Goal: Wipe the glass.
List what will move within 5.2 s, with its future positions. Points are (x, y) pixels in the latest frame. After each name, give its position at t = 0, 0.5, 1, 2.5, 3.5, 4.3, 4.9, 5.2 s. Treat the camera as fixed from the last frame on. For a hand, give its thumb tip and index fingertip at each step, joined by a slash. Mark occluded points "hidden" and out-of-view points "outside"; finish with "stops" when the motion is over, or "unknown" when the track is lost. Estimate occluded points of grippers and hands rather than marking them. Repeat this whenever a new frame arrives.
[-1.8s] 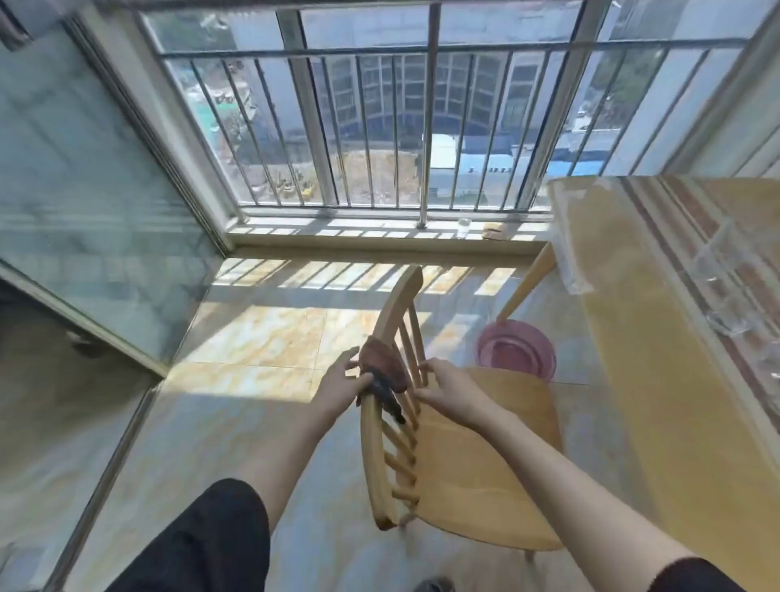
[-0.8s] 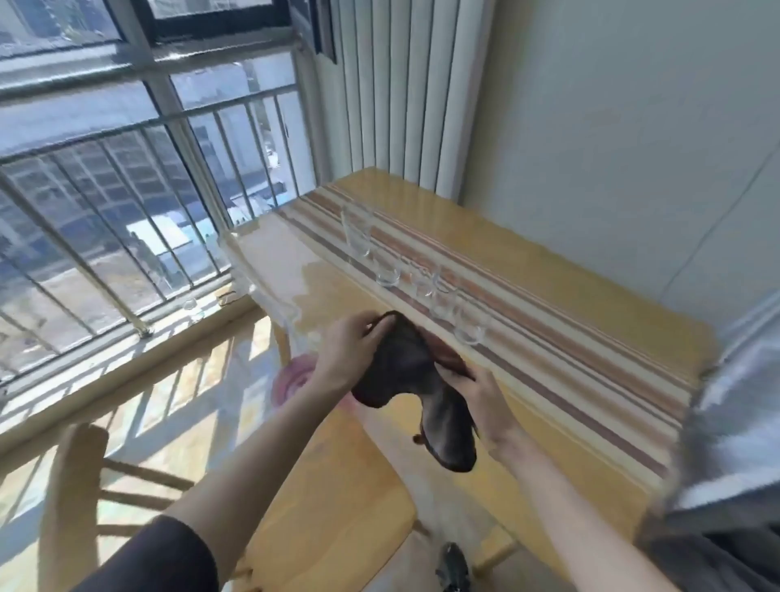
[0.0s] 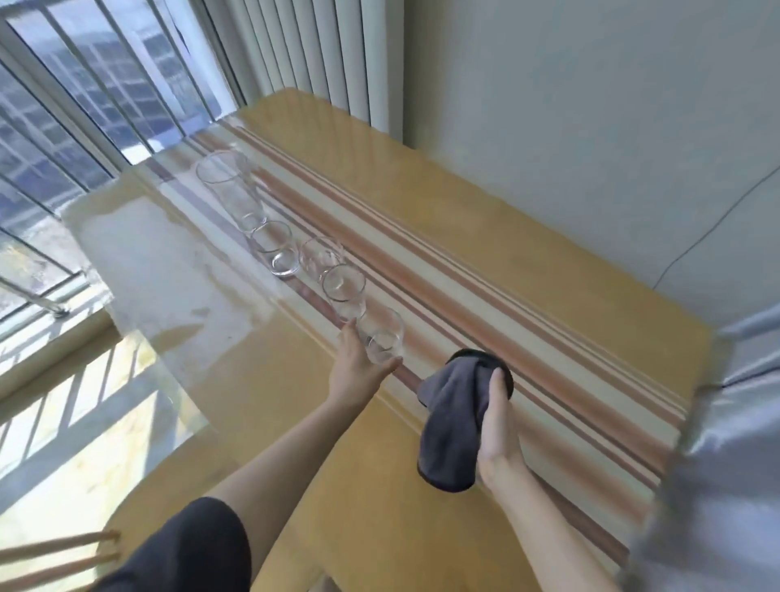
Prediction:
gray and brown rag: (458, 417) (457, 371) (460, 302) (540, 296) (533, 330) (466, 341) (468, 371) (473, 405)
short clear glass tumbler: (383, 337) (398, 342) (387, 330) (443, 299) (433, 299) (466, 259) (434, 370) (459, 357)
left hand: (401, 356)/(358, 317) (398, 338)/(374, 322) (414, 320)/(402, 266) (457, 244)/(437, 195) (445, 336)/(413, 191) (469, 294)/(405, 194) (464, 403)/(458, 295) (478, 390)/(466, 302)
right hand: (493, 366)/(469, 374) (463, 358)/(448, 339) (447, 285)/(412, 324) (526, 202)/(491, 240) (499, 226)/(475, 187) (550, 233)/(471, 237) (466, 293)/(433, 295) (479, 339)/(457, 346)

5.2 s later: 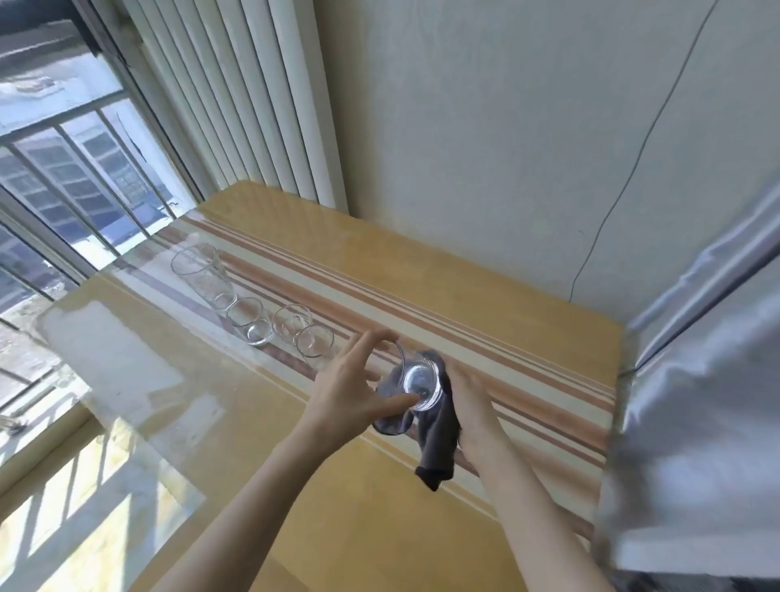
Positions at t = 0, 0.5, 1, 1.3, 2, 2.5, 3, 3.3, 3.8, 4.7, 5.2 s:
gray and brown rag: (431, 417) (507, 443) (496, 422) (437, 408) (403, 378) (320, 334) (334, 376) (328, 352) (354, 399) (328, 393) (287, 367)
short clear glass tumbler: (406, 376) (465, 359) (462, 368) stops
slim clear glass: (317, 345) (317, 345) (317, 345) (317, 345) (328, 333) (284, 320) (281, 327) (284, 325) (296, 352) (277, 327) (261, 300)
left hand: (424, 398)/(405, 336) (479, 366)/(467, 334) (452, 375)/(423, 333) (334, 375)/(299, 351) (318, 320)/(299, 311) (304, 337)/(292, 297) (263, 340)/(285, 286) (281, 346)/(281, 282) (297, 393)/(296, 306) (282, 323)/(260, 262) (248, 273)/(310, 281)
right hand: (426, 364)/(411, 373) (521, 413)/(515, 404) (507, 396)/(504, 384) (449, 379)/(446, 368) (414, 355)/(411, 342) (320, 308)/(313, 282) (317, 329)/(331, 308) (314, 360)/(315, 307) (320, 305)/(310, 337) (315, 309)/(304, 335) (276, 331)/(281, 264)

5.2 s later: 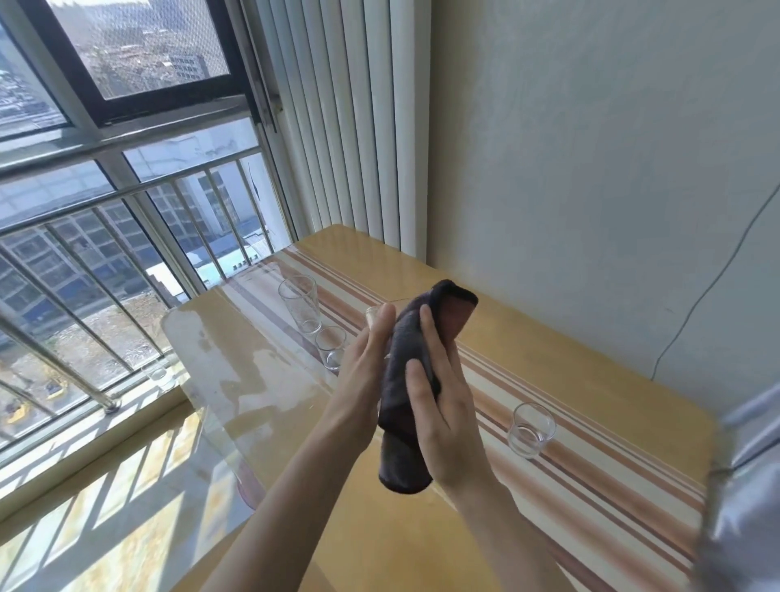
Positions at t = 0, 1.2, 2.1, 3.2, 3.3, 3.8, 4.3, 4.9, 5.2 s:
gray and brown rag: (412, 385) (421, 376) (429, 382) (574, 510) (576, 504) (558, 491) (426, 425) (424, 397) (437, 350)
slim clear glass: (392, 327) (399, 318) (393, 322) (494, 406) (494, 404) stops
faceted clear glass: (371, 357) (371, 357) (371, 357) (371, 357) (371, 357) (371, 357) (369, 357) (383, 364) (403, 351)
left hand: (392, 305)/(429, 318) (426, 298)/(437, 305) (397, 295)/(408, 333) (513, 425)/(491, 388) (511, 421)/(487, 385) (504, 420)/(470, 375) (377, 362)/(357, 334) (391, 360)/(382, 328) (394, 329)/(399, 304)
right hand: (408, 354)/(417, 301) (426, 331)/(425, 287) (428, 327)/(432, 318) (582, 480)/(564, 472) (585, 473)/(570, 465) (567, 458)/(552, 450) (432, 390)/(420, 392) (431, 371)/(419, 370) (443, 342)/(429, 331)

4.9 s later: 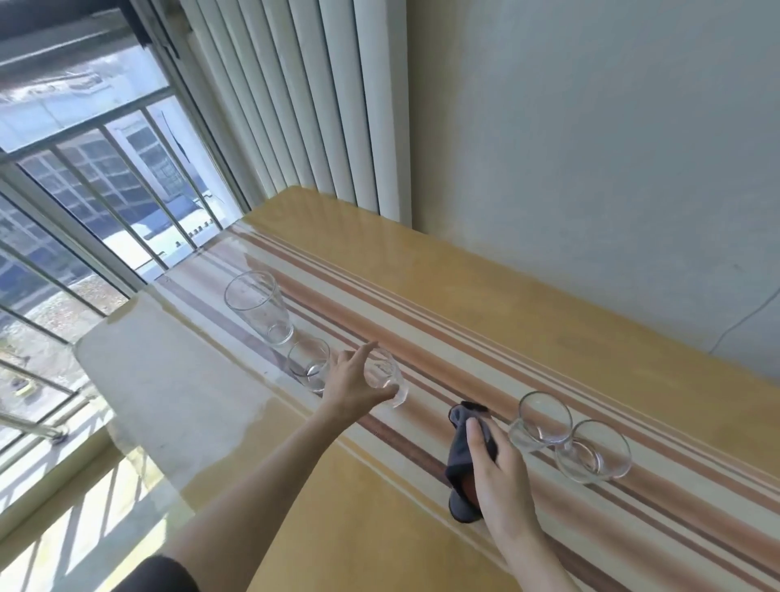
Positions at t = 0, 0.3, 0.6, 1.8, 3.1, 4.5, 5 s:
gray and brown rag: (464, 461) (505, 432) (504, 523) outside outside (512, 554) (502, 518)
faceted clear glass: (383, 377) (425, 397) (447, 418) outside (471, 493) (488, 572) (463, 517)
left hand: (397, 384)/(377, 337) (419, 393)/(414, 333) (483, 459)/(457, 338) unknown
right hand: (468, 417)/(451, 420) (517, 423)/(480, 391) (519, 447)/(487, 339) (647, 563)/(435, 445) (566, 513)/(491, 474) (470, 412)/(433, 444) (547, 413)/(486, 431)

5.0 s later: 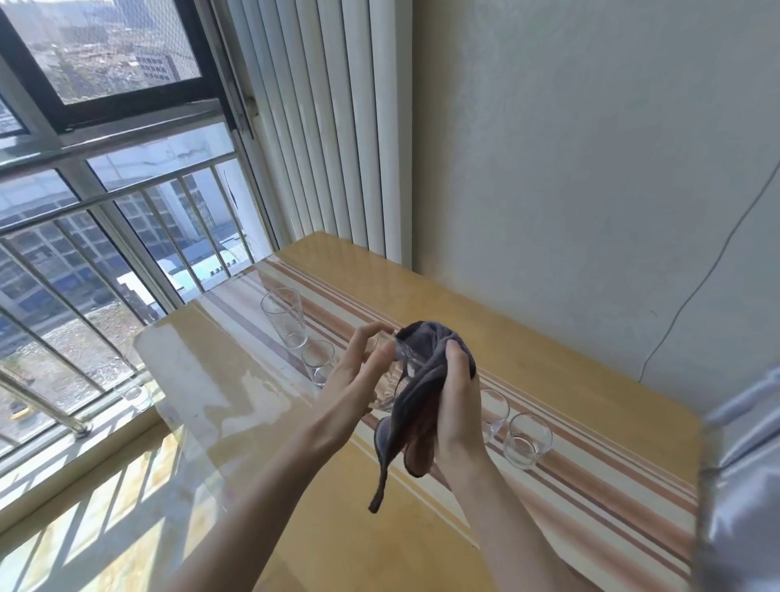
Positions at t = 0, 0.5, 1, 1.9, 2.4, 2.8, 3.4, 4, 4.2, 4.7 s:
gray and brown rag: (417, 393) (417, 409) (432, 391) (507, 488) (506, 484) (453, 426) (400, 407) (415, 386) (446, 383) (463, 449)
faceted clear glass: (390, 369) (415, 359) (412, 359) (436, 392) (446, 395) (439, 390) (439, 390) hidden hidden hidden
thick-bottomed clear glass: (318, 361) (318, 361) (318, 361) (318, 361) (318, 361) (318, 361) (323, 362) (401, 386) (421, 387) (429, 404)
left hand: (401, 336)/(402, 325) (391, 318)/(400, 312) (408, 322)/(415, 320) (453, 401)/(437, 366) (457, 410)/(451, 370) (356, 374)/(343, 349) (337, 363)/(314, 341) (408, 377)/(402, 346) (427, 386)/(426, 343) (433, 419)/(442, 350)
right hand: (443, 339)/(413, 350) (459, 356)/(410, 348) (429, 349)/(432, 348) (509, 461)/(502, 478) (508, 456)/(503, 475) (450, 407)/(443, 423) (398, 381)/(393, 395) (412, 374)/(413, 339) (440, 364)/(423, 345) (452, 373)/(431, 364)

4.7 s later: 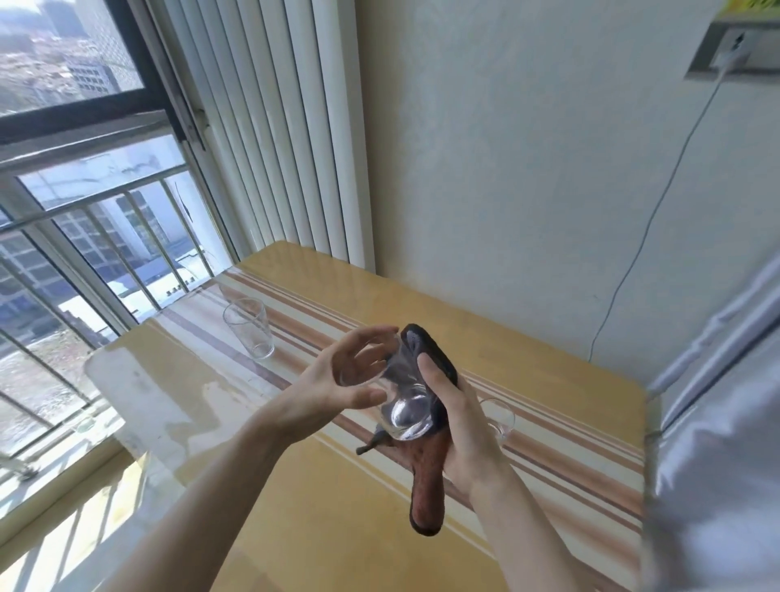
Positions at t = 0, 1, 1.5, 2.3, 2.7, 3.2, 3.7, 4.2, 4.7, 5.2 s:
gray and brown rag: (427, 427) (412, 372) (401, 417) (406, 355) (392, 402) (399, 368) (406, 395) (398, 394) (400, 425) (411, 420)
thick-bottomed clear glass: (392, 388) (375, 360) (378, 363) (373, 349) (381, 349) (373, 363) (383, 356) (364, 358) (353, 378) (375, 382)
left hand: (395, 399)/(402, 338) (371, 330)/(388, 332) (374, 360)/(375, 305) (380, 308)/(391, 324) (378, 332)/(382, 309) (382, 319)/(383, 335) (389, 357)/(380, 319) (375, 355)/(354, 328) (368, 383)/(355, 352) (385, 388)/(379, 356)
right hand: (411, 357)/(393, 353) (378, 358)/(379, 325) (383, 333)/(387, 335) (376, 340)/(396, 317) (409, 309)/(387, 323) (394, 358)/(404, 314) (428, 315)/(376, 342) (397, 354)/(388, 370) (399, 420)/(399, 409) (408, 416)/(409, 407)

